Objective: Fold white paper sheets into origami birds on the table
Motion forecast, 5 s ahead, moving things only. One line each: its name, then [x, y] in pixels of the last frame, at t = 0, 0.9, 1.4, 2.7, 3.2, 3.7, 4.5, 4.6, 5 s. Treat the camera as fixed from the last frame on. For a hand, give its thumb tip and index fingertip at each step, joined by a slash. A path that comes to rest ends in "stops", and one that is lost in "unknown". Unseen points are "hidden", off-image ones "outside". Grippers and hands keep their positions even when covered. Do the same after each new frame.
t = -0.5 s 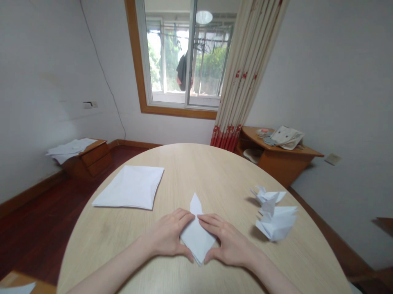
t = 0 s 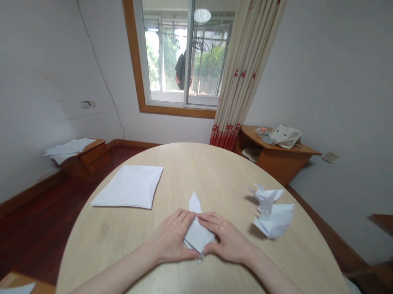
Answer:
left hand: [201, 259]/[199, 221] [200, 259]/[198, 205] [202, 259]/[197, 206] [202, 257]/[195, 212] [200, 257]/[195, 217] [201, 256]/[196, 219] [203, 254]/[192, 219] [203, 254]/[191, 219] [202, 251]/[192, 218]
right hand: [199, 255]/[193, 220] [215, 223]/[210, 214] [214, 220]/[202, 220] [211, 219]/[201, 211] [211, 219]/[200, 216] [211, 224]/[201, 222] [210, 229]/[208, 225] [210, 229]/[208, 225] [208, 224]/[202, 215]

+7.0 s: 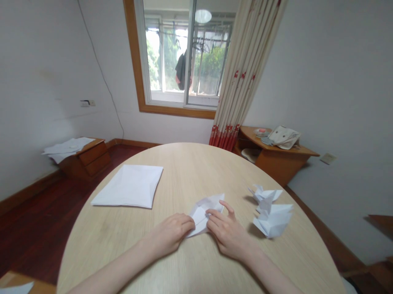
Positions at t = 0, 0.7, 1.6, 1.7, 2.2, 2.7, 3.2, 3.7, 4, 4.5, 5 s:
left hand: [187, 230]/[196, 233] [193, 234]/[197, 231] [189, 229]/[202, 231] [187, 230]/[203, 230] [185, 228]/[194, 224] [181, 226]/[187, 225] [184, 231]/[195, 222] [185, 232]/[195, 222] [184, 231]/[194, 222] [185, 233]/[190, 231] [189, 224]/[193, 223]
right hand: [212, 227]/[209, 232] [205, 225]/[205, 228] [212, 223]/[204, 220] [212, 222]/[205, 221] [206, 219]/[203, 220] [203, 222]/[197, 218] [207, 226]/[196, 219] [208, 227]/[199, 220] [211, 225]/[204, 223] [213, 221]/[203, 221] [212, 212]/[208, 200]

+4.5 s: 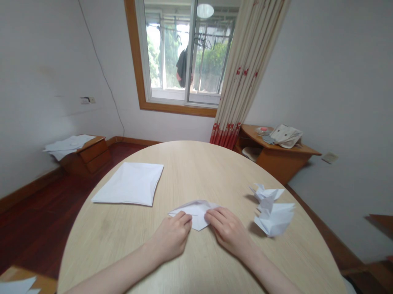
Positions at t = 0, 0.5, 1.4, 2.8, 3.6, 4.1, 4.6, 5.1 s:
left hand: [185, 231]/[191, 229] [190, 222]/[194, 221] [192, 222]/[195, 214] [190, 225]/[197, 211] [193, 230]/[197, 214] [196, 232]/[197, 230] [194, 226]/[196, 228] [196, 225]/[195, 225]
right hand: [213, 219]/[204, 219] [212, 211]/[208, 198] [215, 208]/[211, 210] [202, 223]/[194, 208] [201, 228]/[195, 209] [201, 233]/[195, 216] [203, 223]/[198, 219] [202, 223]/[197, 219]

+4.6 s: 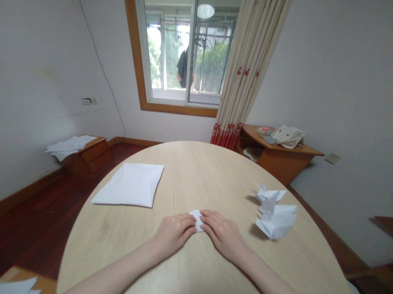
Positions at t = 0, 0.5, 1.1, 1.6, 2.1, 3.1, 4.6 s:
left hand: [194, 228]/[196, 230] [196, 227]/[195, 227] [195, 231]/[196, 226] [193, 232]/[198, 225] [193, 230]/[201, 225] [198, 232]/[199, 224] [187, 222]/[192, 213]

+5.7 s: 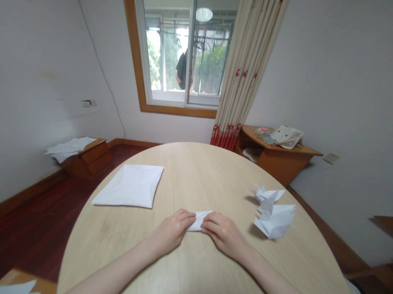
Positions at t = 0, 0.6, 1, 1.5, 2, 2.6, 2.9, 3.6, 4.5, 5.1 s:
white folded origami paper: [198, 221] [199, 225] [198, 224] [199, 224] [199, 225] [199, 226] [197, 230] [196, 230] [196, 229] [195, 224]
left hand: [188, 224]/[200, 222] [194, 228]/[198, 224] [194, 227]/[199, 224] [192, 229]/[197, 225] [193, 231]/[200, 229] [194, 227]/[199, 230] [193, 223]/[197, 228] [192, 225]/[195, 226] [191, 225]/[190, 222] [191, 221]/[193, 222]
right hand: [203, 228]/[200, 230] [204, 224]/[202, 229] [204, 224]/[201, 224] [207, 222]/[201, 223] [207, 224]/[200, 227] [204, 227]/[201, 231] [204, 224]/[200, 229] [204, 229]/[198, 228] [205, 228]/[200, 226] [206, 225]/[197, 221]

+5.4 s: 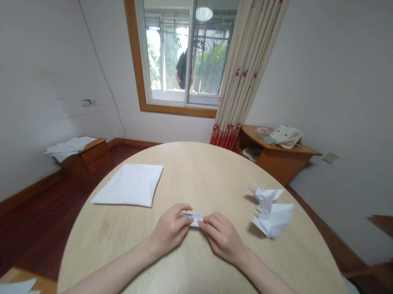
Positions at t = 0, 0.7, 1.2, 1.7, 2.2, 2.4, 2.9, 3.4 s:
left hand: [186, 220]/[193, 223] [193, 229]/[192, 231] [194, 227]/[193, 230] [189, 230]/[193, 230] [187, 231]/[195, 218] [187, 230]/[196, 220] [190, 228]/[197, 222] [190, 224]/[195, 214]
right hand: [206, 227]/[195, 225] [199, 230]/[198, 232] [202, 227]/[196, 229] [202, 229]/[196, 230] [205, 223]/[196, 221] [204, 225]/[196, 223] [203, 228]/[193, 223] [201, 225]/[192, 212]

